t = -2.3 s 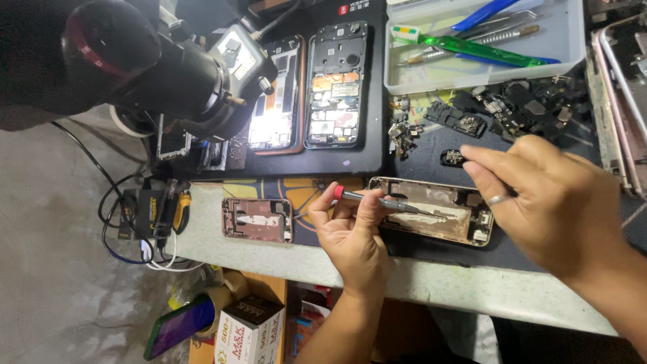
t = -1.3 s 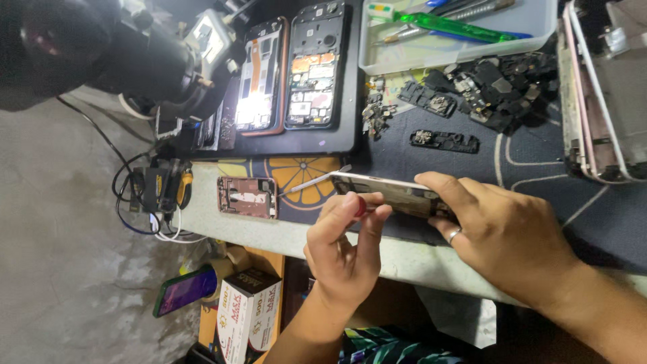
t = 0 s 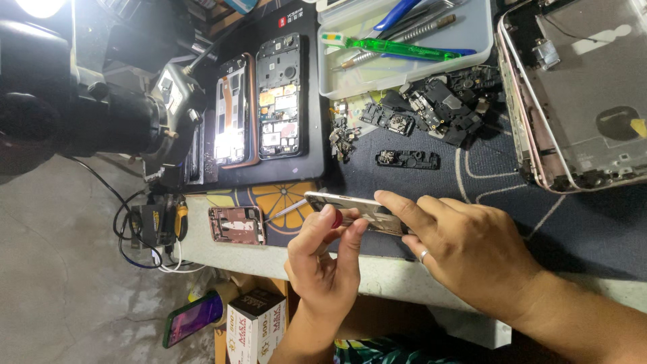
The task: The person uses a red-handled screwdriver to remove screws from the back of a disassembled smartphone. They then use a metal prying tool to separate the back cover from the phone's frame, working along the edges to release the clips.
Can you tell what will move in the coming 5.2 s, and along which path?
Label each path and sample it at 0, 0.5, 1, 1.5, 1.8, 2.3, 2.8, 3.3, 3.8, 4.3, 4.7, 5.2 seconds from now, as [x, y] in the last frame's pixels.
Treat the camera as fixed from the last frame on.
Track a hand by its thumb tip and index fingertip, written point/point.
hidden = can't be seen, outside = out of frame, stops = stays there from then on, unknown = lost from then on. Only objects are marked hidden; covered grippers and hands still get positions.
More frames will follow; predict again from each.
red-capped precision screwdriver: [345, 219] [349, 217] [354, 214] [361, 212] [376, 213] [367, 210] [362, 210] [360, 216] [357, 217] [326, 213] [325, 213] [320, 207]
gold smartphone back housing: [364, 213] [364, 216] [364, 216] [365, 216] [376, 221] [371, 220] [363, 218] [365, 218] [365, 215] [361, 215] [358, 213] [354, 217]
left hand: [358, 225]/[325, 211] [361, 222]/[333, 203] [369, 212]/[343, 196] [364, 215]/[348, 197] [371, 223]/[360, 207] [372, 218]/[354, 205] [366, 218]/[348, 195] [368, 216]/[348, 201] [371, 221]/[346, 201] [326, 214]/[288, 199] [308, 213]/[284, 200] [302, 207]/[280, 196]
right hand: [404, 245]/[379, 188] [408, 246]/[379, 190] [408, 238]/[381, 193] [409, 238]/[381, 196] [409, 240]/[382, 197] [407, 243]/[381, 196] [403, 240]/[382, 194] [404, 240]/[384, 193] [403, 240]/[383, 191] [400, 245]/[383, 188] [398, 255]/[387, 186] [377, 221]/[380, 208]

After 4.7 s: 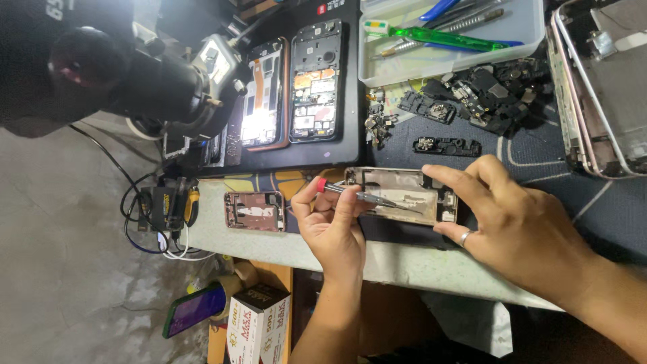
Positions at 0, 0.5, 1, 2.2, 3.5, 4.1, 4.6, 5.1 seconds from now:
red-capped precision screwdriver: [364, 196] [360, 190] [359, 192] [399, 213] [427, 197] [428, 187] [432, 181] [432, 181]
left hand: [347, 194]/[322, 181] [342, 188]/[318, 178] [342, 189]/[317, 179] [405, 218]/[377, 206] [429, 200]/[417, 177] [432, 188]/[424, 162] [433, 186]/[425, 157] [434, 184]/[426, 156]
right hand: [440, 239]/[434, 170] [427, 201]/[430, 189] [431, 177]/[443, 154] [439, 229]/[443, 179] [442, 227]/[444, 178] [452, 226]/[444, 176] stops

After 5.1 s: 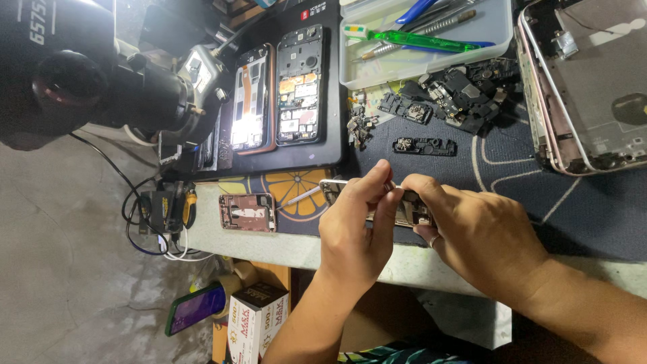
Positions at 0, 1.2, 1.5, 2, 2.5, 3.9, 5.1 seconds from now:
red-capped precision screwdriver: [390, 185] [401, 183] [399, 182] [394, 184] [391, 176] [373, 198] [343, 201]
gold smartphone back housing: [376, 203] [379, 203] [379, 204] [379, 205] [391, 206] [382, 206] [372, 202]
left hand: [395, 188]/[382, 161] [400, 194]/[394, 165] [401, 187]/[394, 170] [406, 190]/[391, 169] [409, 179]/[388, 166] [372, 192]/[342, 169] [321, 199]/[301, 192]
right hand: [421, 226]/[409, 177] [421, 228]/[411, 174] [423, 226]/[411, 177] [414, 229]/[410, 178] [416, 227]/[412, 175] [407, 230]/[410, 177] [406, 218]/[410, 203]

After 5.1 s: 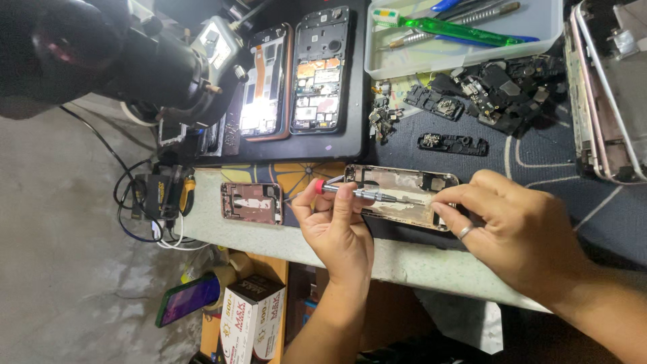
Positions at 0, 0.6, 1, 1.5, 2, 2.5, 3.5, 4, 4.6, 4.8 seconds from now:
red-capped precision screwdriver: [365, 195] [366, 201] [360, 201] [367, 207] [379, 214] [381, 208] [403, 191] [415, 168] [418, 164] [423, 161]
left hand: [342, 191]/[319, 183] [350, 196]/[327, 181] [350, 206]/[320, 188] [358, 216]/[323, 205] [375, 226]/[343, 214] [375, 220]/[342, 206] [395, 206]/[374, 175] [413, 179]/[395, 149] [417, 176]/[403, 146] [421, 174]/[411, 141]
right hand: [438, 216]/[442, 201] [447, 242]/[452, 177] [441, 245]/[448, 180] [447, 228]/[453, 177] [444, 226]/[447, 180] [446, 229]/[447, 185] [444, 222]/[448, 175] [444, 221]/[448, 173] stops

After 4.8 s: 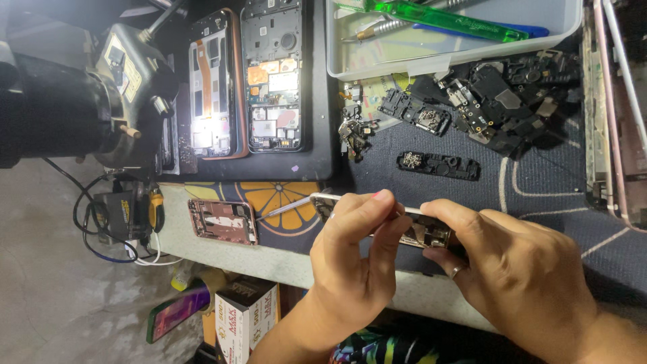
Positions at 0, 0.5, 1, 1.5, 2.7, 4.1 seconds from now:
red-capped precision screwdriver: [398, 211] [411, 208] [401, 190] [401, 188] [403, 188] [409, 219]
left hand: [399, 218]/[380, 194] [415, 212]/[401, 190] [419, 212]/[409, 189] [420, 209]/[411, 187] [422, 209]/[413, 184] [418, 225]/[391, 192]
right hand: [430, 255]/[434, 203] [430, 251]/[435, 205] [429, 255]/[438, 208] [429, 253]/[438, 207] [430, 254]/[439, 204] [443, 251]/[444, 196]

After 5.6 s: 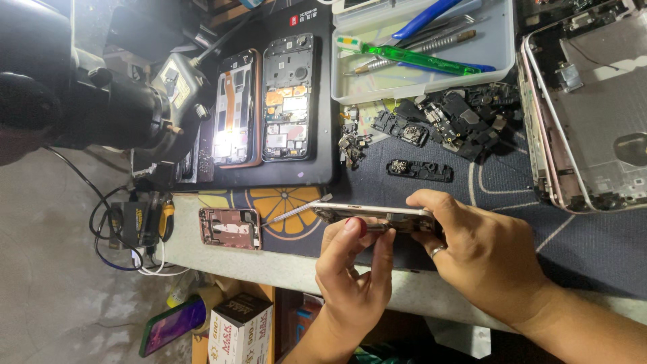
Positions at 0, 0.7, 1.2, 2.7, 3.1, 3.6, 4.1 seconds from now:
red-capped precision screwdriver: [374, 226] [377, 225] [376, 225] [364, 230] [363, 226] [374, 217] [381, 209]
left hand: [387, 235]/[349, 222] [389, 229]/[355, 216] [388, 229]/[355, 214] [378, 242]/[329, 225] [380, 237]/[334, 220] [387, 231]/[349, 207] [393, 222]/[366, 193]

